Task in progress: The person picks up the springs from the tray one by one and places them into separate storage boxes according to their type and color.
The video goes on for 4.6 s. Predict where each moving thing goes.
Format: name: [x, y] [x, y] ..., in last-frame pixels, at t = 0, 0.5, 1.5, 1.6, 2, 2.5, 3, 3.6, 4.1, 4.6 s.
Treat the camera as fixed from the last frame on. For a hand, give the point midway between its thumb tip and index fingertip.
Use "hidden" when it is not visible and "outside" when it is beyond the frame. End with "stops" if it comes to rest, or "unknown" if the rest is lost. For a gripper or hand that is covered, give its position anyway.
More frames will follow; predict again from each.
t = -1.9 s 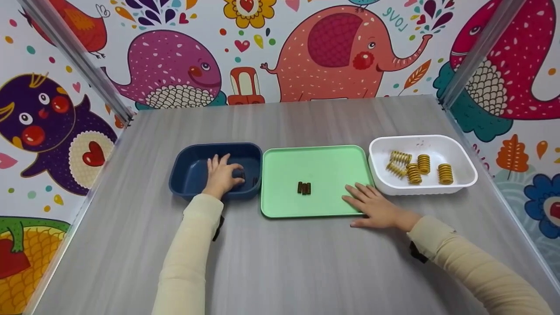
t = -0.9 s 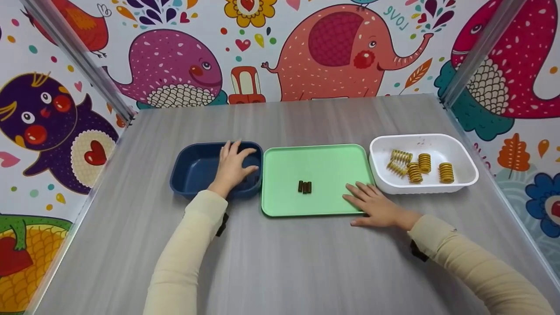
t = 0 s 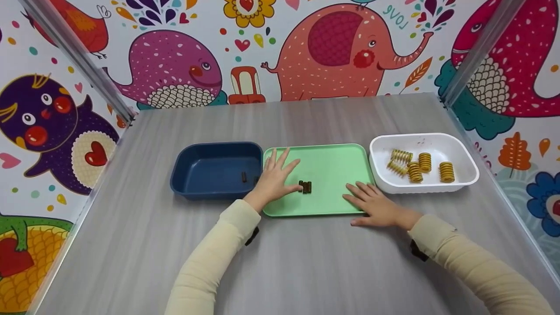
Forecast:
small brown spring: [301, 186] [301, 186] [300, 185] [300, 186] [300, 185] [300, 186] [300, 184] [297, 177] [298, 173] [279, 161]
left hand: [301, 177] [305, 188] [302, 190] [302, 190] [302, 190] [302, 190] [302, 190] [299, 183] [299, 178] [281, 166]

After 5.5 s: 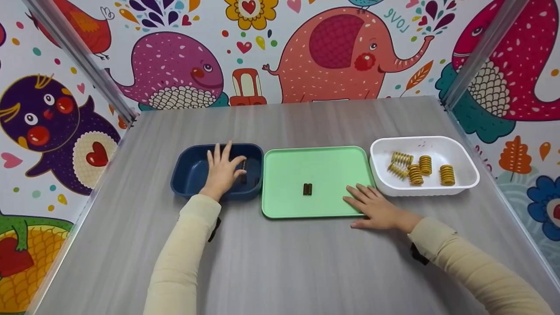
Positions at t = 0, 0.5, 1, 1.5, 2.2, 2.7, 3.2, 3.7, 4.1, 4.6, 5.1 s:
small brown spring: [244, 164] [239, 174] [239, 175] [242, 178] stops
left hand: [246, 169] [240, 178] [239, 181] [242, 177] [262, 171] [288, 175] [308, 190] stops

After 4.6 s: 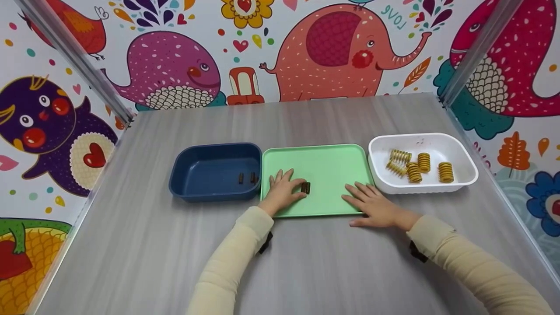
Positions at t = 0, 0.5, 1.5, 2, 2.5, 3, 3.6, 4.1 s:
small brown spring: [304, 187] [302, 187] [301, 185] [301, 182] [299, 179] [297, 173] [279, 162] [259, 160]
left hand: [307, 192] [305, 193] [304, 190] [303, 188] [302, 184] [300, 177] [283, 167] [261, 164]

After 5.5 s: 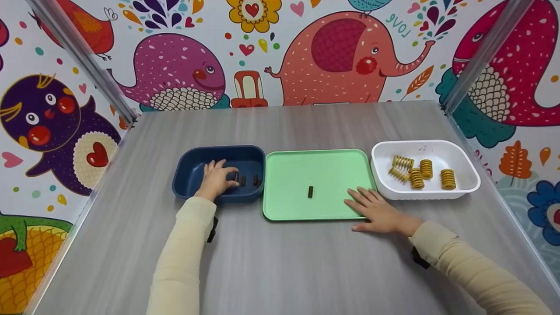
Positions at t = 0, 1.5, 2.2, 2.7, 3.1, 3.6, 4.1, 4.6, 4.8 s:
left hand: [237, 181] [253, 166] unknown

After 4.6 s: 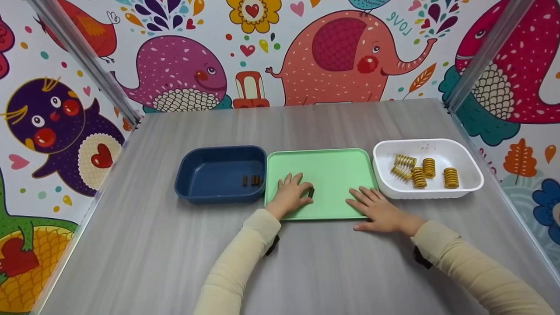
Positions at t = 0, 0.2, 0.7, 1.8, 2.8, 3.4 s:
small brown spring: [311, 192] [311, 192] [309, 191] [295, 176] [253, 167] [237, 175]
left hand: [313, 197] [313, 198] [312, 198] [296, 182] [254, 173] [238, 180]

